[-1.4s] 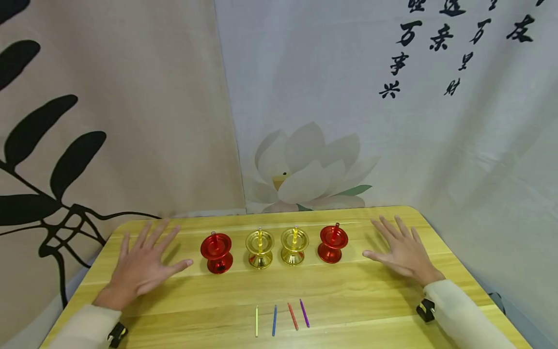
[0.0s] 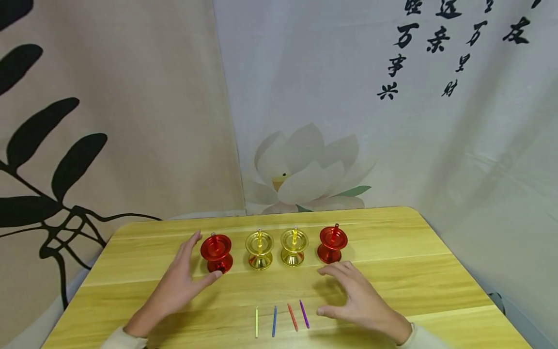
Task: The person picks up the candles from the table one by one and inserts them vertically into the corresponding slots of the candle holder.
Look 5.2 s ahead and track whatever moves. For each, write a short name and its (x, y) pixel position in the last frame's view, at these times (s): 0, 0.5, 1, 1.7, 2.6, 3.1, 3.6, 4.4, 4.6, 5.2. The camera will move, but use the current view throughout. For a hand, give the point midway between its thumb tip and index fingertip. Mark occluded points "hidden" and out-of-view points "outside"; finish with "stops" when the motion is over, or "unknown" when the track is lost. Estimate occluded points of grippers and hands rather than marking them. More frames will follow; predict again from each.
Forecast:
yellow candle: (256, 323) (256, 323) (256, 323) (256, 320) (251, 325) (245, 297) (235, 279) (224, 243) (222, 234) (217, 224)
left hand: (205, 249) (210, 243) (214, 245) (215, 245) (218, 245) stops
right hand: (312, 290) (268, 304) (252, 318) (250, 328) (252, 328) (246, 304) (237, 285) unknown

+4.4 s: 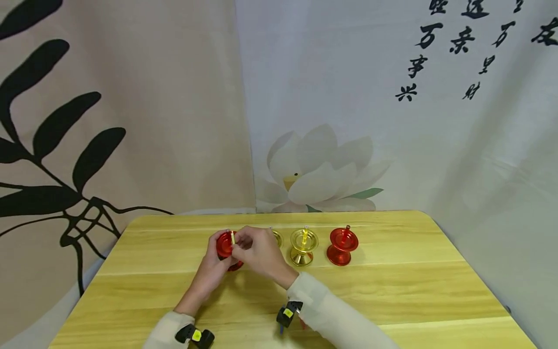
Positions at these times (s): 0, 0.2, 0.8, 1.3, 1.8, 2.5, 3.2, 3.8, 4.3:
yellow candle: (235, 240) (233, 231) (228, 221) stops
blue candle: (282, 330) (282, 330) (282, 330) (282, 330) (282, 330) (282, 330) (282, 330) (282, 330) (284, 317)
left hand: (228, 241) (229, 241) (230, 241) (230, 241) (229, 241) (229, 242) (229, 241) (220, 261) (254, 265)

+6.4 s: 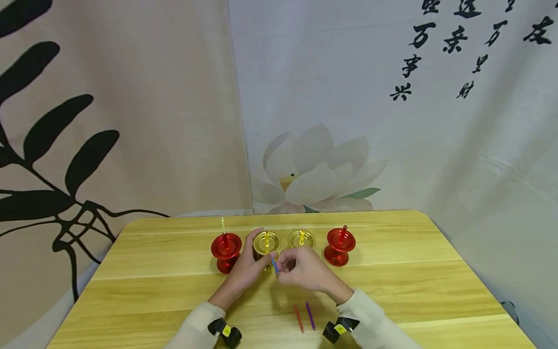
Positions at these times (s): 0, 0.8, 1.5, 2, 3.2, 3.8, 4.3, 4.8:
blue candle: (276, 266) (272, 240) (269, 219) hidden (266, 224) stops
left hand: (264, 240) (264, 240) (263, 240) (264, 240) (261, 243) (262, 263) (289, 260) (294, 245)

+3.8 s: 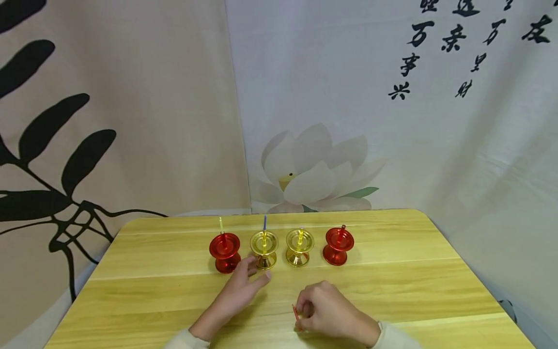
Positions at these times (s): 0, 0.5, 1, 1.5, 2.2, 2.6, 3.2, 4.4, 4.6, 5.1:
red candle: (296, 316) (292, 320) (294, 327) (312, 291) (309, 232) (306, 217) (302, 218) stops
left hand: (261, 263) (288, 260) (293, 245) (296, 238) (295, 238) (294, 237) (292, 238) (292, 238) (293, 239) (290, 250)
right hand: (292, 319) (291, 324) (298, 330) (310, 294) (302, 236) (297, 222) (294, 223) (293, 224) (294, 224) (303, 237)

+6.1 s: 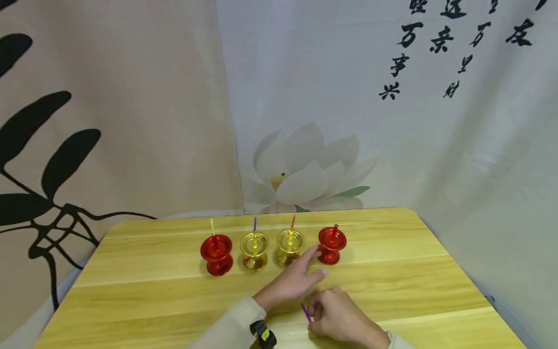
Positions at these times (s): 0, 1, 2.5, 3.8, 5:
purple candle: (307, 314) (331, 298) (340, 217) stops
left hand: (317, 254) (324, 240) (327, 236) (327, 236) (327, 252)
right hand: (306, 321) (333, 306) (334, 222) stops

